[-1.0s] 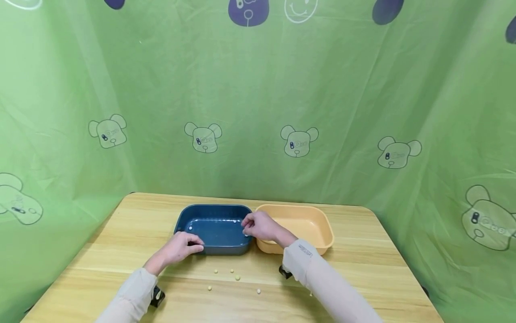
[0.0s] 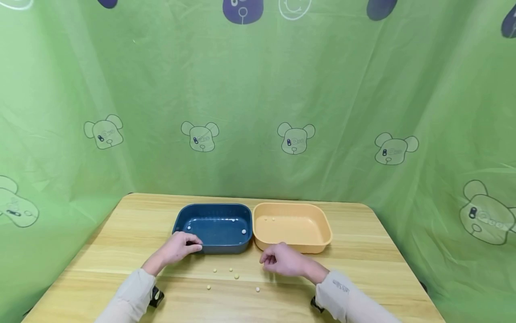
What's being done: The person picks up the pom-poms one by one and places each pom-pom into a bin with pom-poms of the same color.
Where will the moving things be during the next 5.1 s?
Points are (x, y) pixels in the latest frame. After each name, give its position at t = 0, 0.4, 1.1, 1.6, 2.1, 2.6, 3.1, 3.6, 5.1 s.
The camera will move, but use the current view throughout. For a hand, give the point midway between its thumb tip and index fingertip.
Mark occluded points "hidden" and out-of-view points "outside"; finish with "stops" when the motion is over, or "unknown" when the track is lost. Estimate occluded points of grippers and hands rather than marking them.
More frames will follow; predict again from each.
white pom-pom: (257, 289) (257, 289) (257, 289) (257, 289) (257, 288) (262, 281) (262, 274) (261, 267) (256, 244)
right hand: (276, 264) (278, 280) (273, 286) (270, 287) (270, 287) (275, 281) (274, 275) (273, 267) (268, 244)

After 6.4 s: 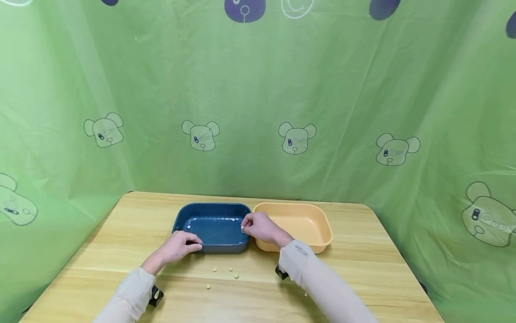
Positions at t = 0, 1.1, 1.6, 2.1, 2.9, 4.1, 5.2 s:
white pom-pom: (243, 230) (243, 219) (243, 217) (244, 216) hidden hidden hidden
left hand: (216, 245) (216, 245) (216, 245) (216, 245) (216, 245) (228, 271) (226, 287)
right hand: (255, 228) (256, 219) (257, 217) (256, 216) (257, 216) (309, 234) (320, 243)

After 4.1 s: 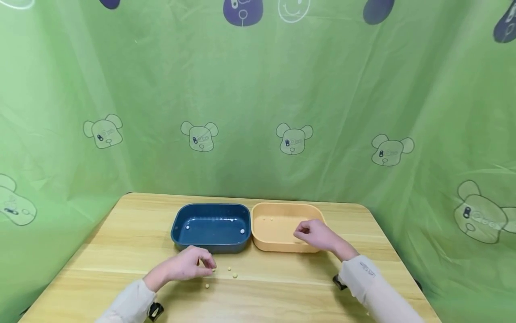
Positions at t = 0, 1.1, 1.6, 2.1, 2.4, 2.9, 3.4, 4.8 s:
yellow pom-pom: (207, 285) (207, 285) (207, 284) (208, 284) (209, 285) (220, 284) (232, 267) (245, 239)
left hand: (227, 269) (225, 286) (224, 286) (223, 284) (225, 285) (232, 281) (244, 266) (261, 239)
right hand: (306, 233) (318, 242) stops

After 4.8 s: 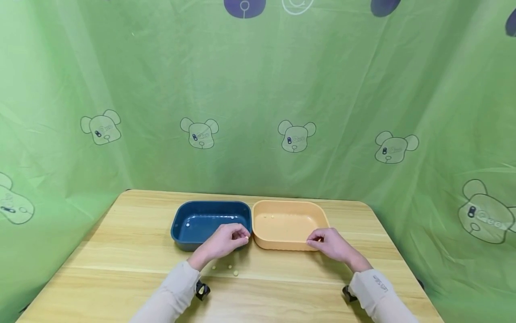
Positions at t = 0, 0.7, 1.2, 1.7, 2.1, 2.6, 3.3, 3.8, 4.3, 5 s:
yellow pom-pom: (246, 238) (249, 231) (255, 227) (261, 225) (264, 224) (264, 224) (266, 219) hidden hidden hidden
left hand: (262, 238) (263, 231) (269, 226) (275, 224) (277, 224) (278, 223) (279, 219) (280, 217) (273, 220) (246, 242)

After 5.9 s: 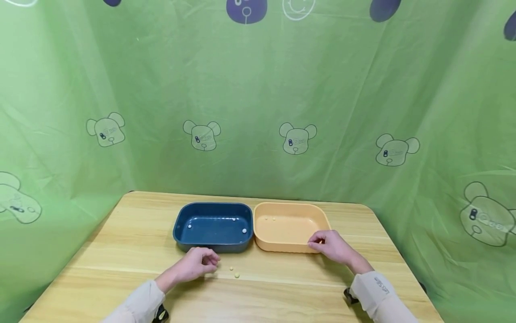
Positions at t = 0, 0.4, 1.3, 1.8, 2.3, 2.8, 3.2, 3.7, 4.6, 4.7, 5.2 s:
yellow pom-pom: (215, 268) (215, 268) (215, 269) (217, 269) (223, 266) (234, 259) (245, 251) (251, 239) (270, 228) (271, 228) (274, 225)
left hand: (232, 264) (231, 267) (230, 269) (231, 271) (237, 267) (247, 260) (258, 252) (265, 240) (281, 229) (283, 228) (286, 225)

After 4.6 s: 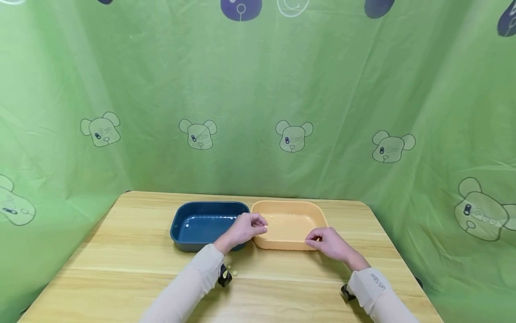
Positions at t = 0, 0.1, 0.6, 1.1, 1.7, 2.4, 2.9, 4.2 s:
yellow pom-pom: (266, 227) (267, 227) (269, 225) (270, 224) (285, 238) stops
left hand: (279, 227) (280, 226) (283, 223) (285, 222) (287, 222) (280, 224) (265, 237) (244, 263)

